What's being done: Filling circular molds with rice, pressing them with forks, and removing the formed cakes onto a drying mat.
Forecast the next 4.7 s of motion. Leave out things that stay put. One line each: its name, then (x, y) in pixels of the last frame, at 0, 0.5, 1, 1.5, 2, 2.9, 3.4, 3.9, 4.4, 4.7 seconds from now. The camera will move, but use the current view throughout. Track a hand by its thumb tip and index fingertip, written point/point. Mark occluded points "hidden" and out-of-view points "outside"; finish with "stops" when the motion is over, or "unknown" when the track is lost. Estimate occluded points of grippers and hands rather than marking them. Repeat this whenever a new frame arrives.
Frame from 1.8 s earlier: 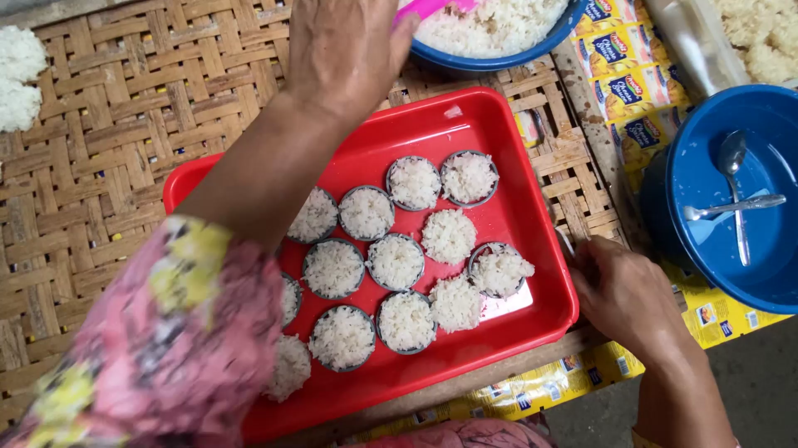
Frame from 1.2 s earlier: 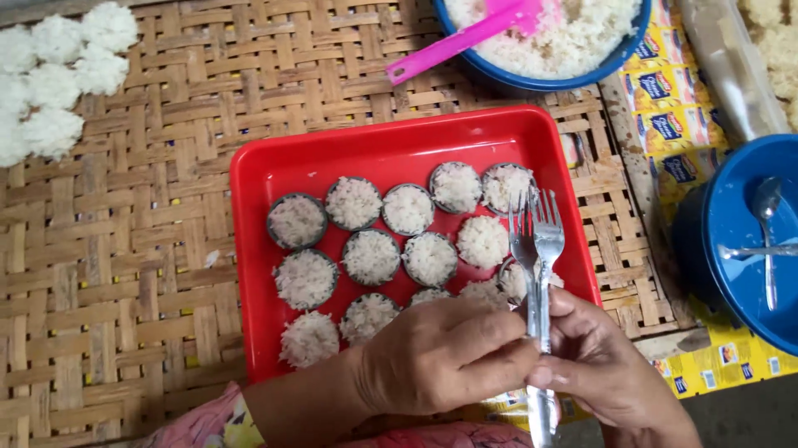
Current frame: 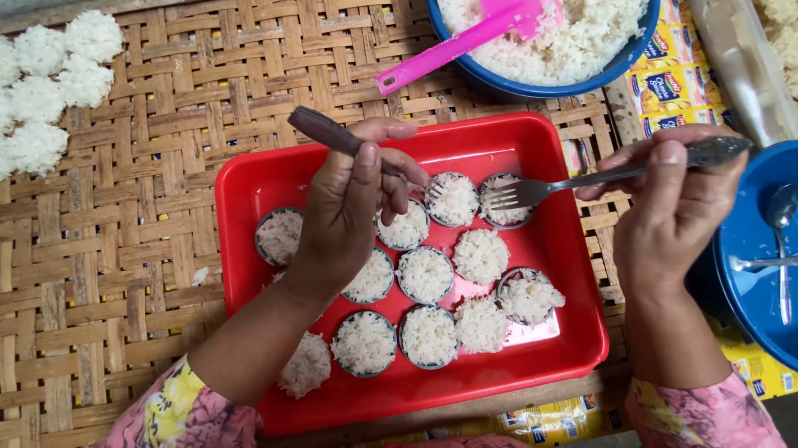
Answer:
metal fork with plain handle: (364, 152) (403, 174) (406, 172) (404, 172) (405, 167) (384, 161) (375, 156) (371, 165) (391, 164) (405, 162)
metal fork with ornate handle: (617, 174) (583, 180) (567, 177) (564, 179) (567, 181) (552, 179) (534, 192) (563, 174) (564, 179) (576, 175)
left hand: (370, 151)/(404, 133) (422, 186)/(431, 178) (425, 183)/(428, 175) (421, 178)/(423, 173) (424, 178)/(428, 172) (408, 172)/(410, 169) (398, 166)/(398, 158) (392, 177)/(395, 167) (416, 170)/(414, 165) (424, 172)/(429, 164)
right hand: (668, 142)/(676, 138) (606, 154)/(623, 147) (600, 155)/(609, 151) (596, 157)/(609, 149) (597, 160)/(609, 156) (586, 159)/(599, 153) (557, 174)/(573, 166) (593, 159)/(612, 151) (587, 164)/(604, 155) (604, 156)/(620, 151)

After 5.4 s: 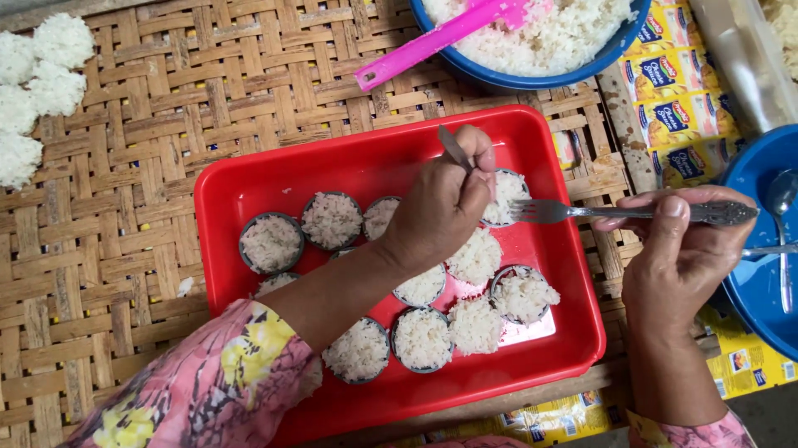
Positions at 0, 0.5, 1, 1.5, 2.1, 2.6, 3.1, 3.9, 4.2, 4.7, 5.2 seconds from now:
metal fork with plain handle: (464, 162) (457, 157) (461, 158) (468, 161) (472, 160) (471, 162) (453, 161) (434, 158) (434, 158) (430, 143) (431, 160)
metal fork with ornate handle: (630, 213) (642, 191) (619, 185) (639, 187) (655, 202) (659, 205) (624, 191) (584, 183) (599, 178) (598, 208) (593, 214)
left hand: (477, 180)/(488, 169) (472, 171)/(480, 161) (473, 175)/(482, 157) (481, 176)/(491, 162) (485, 179)/(497, 162) (485, 179)/(496, 163) (469, 176)/(478, 163) (451, 172)/(457, 159) (450, 173)/(455, 158) (447, 156)/(450, 141) (447, 171)/(451, 163)
right hand: (675, 198)/(692, 199) (696, 178)/(718, 180) (654, 172)/(677, 167) (682, 173)/(706, 170) (687, 181)/(720, 182) (705, 190)/(736, 193) (660, 174)/(695, 170) (611, 165)/(638, 157) (626, 162)/(661, 155) (638, 184)/(669, 179) (623, 199)/(656, 190)

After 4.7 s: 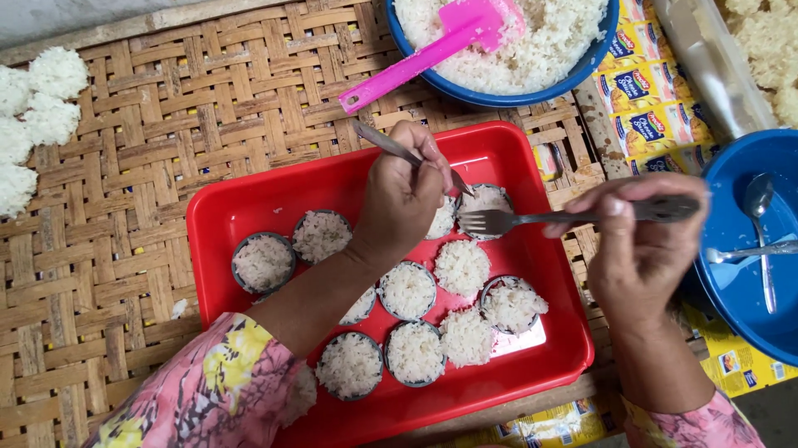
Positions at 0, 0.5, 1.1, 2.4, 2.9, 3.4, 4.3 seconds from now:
metal fork with plain handle: (415, 159) (416, 175) (424, 178) (467, 265) (481, 268) (476, 269) (490, 282)
metal fork with ornate handle: (577, 217) (573, 222) (606, 201) (675, 332) (688, 340) (672, 340) (671, 342)
left hand: (432, 171)/(434, 157) (433, 185)/(436, 178) (444, 193)/(446, 180) (478, 284)/(493, 276) (490, 285)/(504, 279) (491, 288)/(502, 281) (506, 301)/(514, 295)
right hand: (613, 192)/(641, 187) (600, 207)/(631, 198) (642, 182)/(675, 179) (715, 322)/(749, 320) (740, 330)/(774, 330) (724, 332)/(755, 330) (708, 335)/(736, 336)

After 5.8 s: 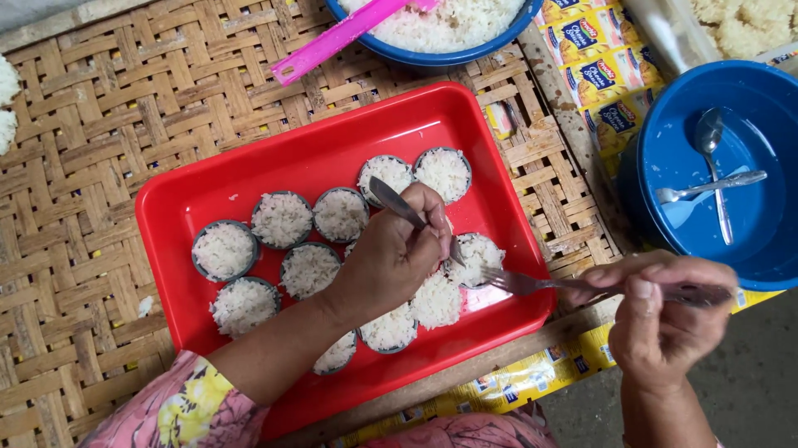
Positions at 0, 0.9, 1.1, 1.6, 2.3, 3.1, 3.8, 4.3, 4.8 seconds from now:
metal fork with plain handle: (418, 221) (409, 221) (409, 225) (406, 219) (432, 222) (412, 223) (396, 222) (393, 233) (400, 235)
metal fork with ornate handle: (605, 287) (577, 288) (599, 262) (612, 271) (615, 277) (634, 275) (552, 291) (570, 277) (542, 280)
left hand: (433, 238)/(440, 230) (419, 241)/(430, 226) (424, 244)/(433, 231) (418, 234)/(427, 223) (446, 240)/(454, 227) (427, 241)/(434, 229) (408, 241)/(421, 228) (408, 254)/(415, 239) (414, 253)/(420, 244)
right hand: (641, 275)/(662, 270) (601, 289)/(628, 285) (637, 253)/(664, 252) (658, 262)/(687, 255) (646, 269)/(672, 263) (690, 268)/(716, 261) (568, 292)/(591, 284) (599, 262)/(627, 261) (558, 271)/(583, 264)

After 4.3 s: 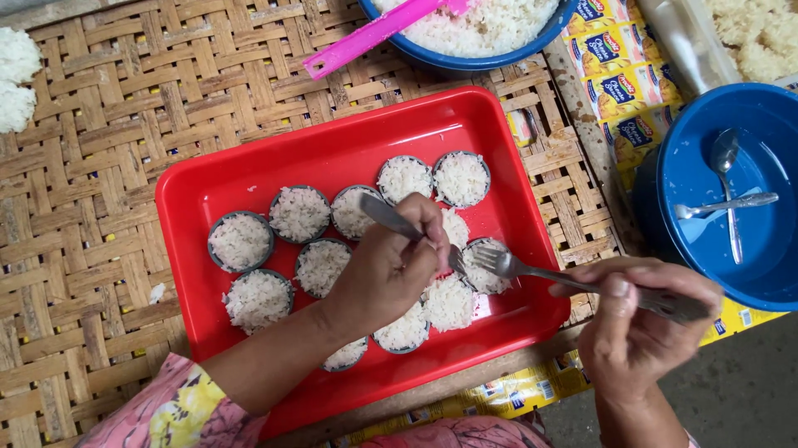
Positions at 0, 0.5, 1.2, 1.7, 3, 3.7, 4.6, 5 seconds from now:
metal fork with plain handle: (414, 233) (421, 235) (427, 235) (421, 226) (427, 230) (425, 226) (440, 230) (449, 237)
metal fork with ornate handle: (589, 285) (560, 287) (588, 297) (623, 271) (609, 286) (583, 283) (585, 295) (595, 296)
left hand: (428, 255)/(436, 240) (432, 254)/(440, 245) (439, 252)/(447, 243) (432, 245)/(443, 232) (441, 252)/(448, 237) (443, 244)/(447, 231) (460, 248)/(462, 238) (468, 254)/(471, 244)
right hand: (618, 271)/(647, 272) (575, 278)/(602, 272) (619, 286)/(645, 279) (656, 263)/(683, 257) (642, 289)/(671, 288) (608, 283)/(636, 286) (599, 295)/(629, 294) (612, 293)/(641, 294)

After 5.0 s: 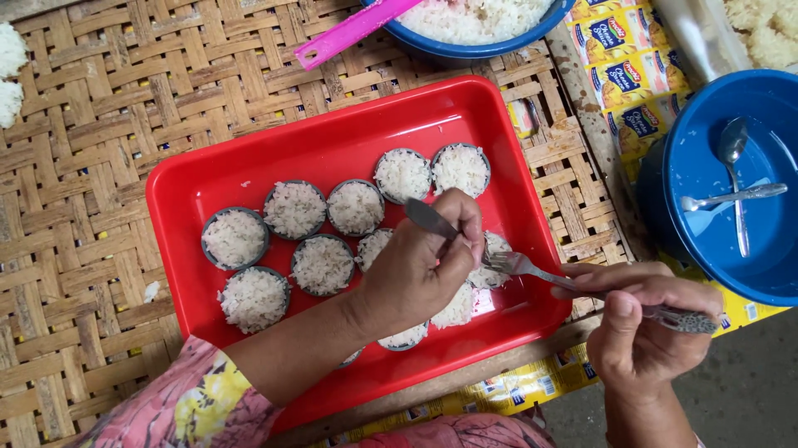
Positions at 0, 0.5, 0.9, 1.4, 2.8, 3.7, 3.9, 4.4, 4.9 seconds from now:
metal fork with plain handle: (449, 231) (448, 228) (443, 222) (454, 232) (779, 234) (746, 224) stops
metal fork with ornate handle: (598, 292) (628, 271) (647, 271) (598, 303) (773, 247) (748, 218) stops
round metal ring mold: (403, 175) (403, 175) (403, 175) (403, 175) (403, 175) (403, 175) (397, 180) (407, 190) (560, 106)
left hand: (469, 250)/(472, 240) (462, 246)/(466, 239) (463, 240)/(468, 233) (475, 254)/(476, 246) (480, 319)/(537, 220) (156, 239)/(123, 202) (147, 238)/(121, 203) (143, 237)/(125, 204) (150, 232)/(131, 199)
right hand: (616, 290)/(646, 291) (663, 276)/(683, 261) (687, 264)/(702, 255) (607, 307)/(635, 301) outside/(771, 282) (452, 192)/(440, 146) (398, 217)/(387, 142) (404, 210)/(399, 153) (584, 82)/(578, 76)

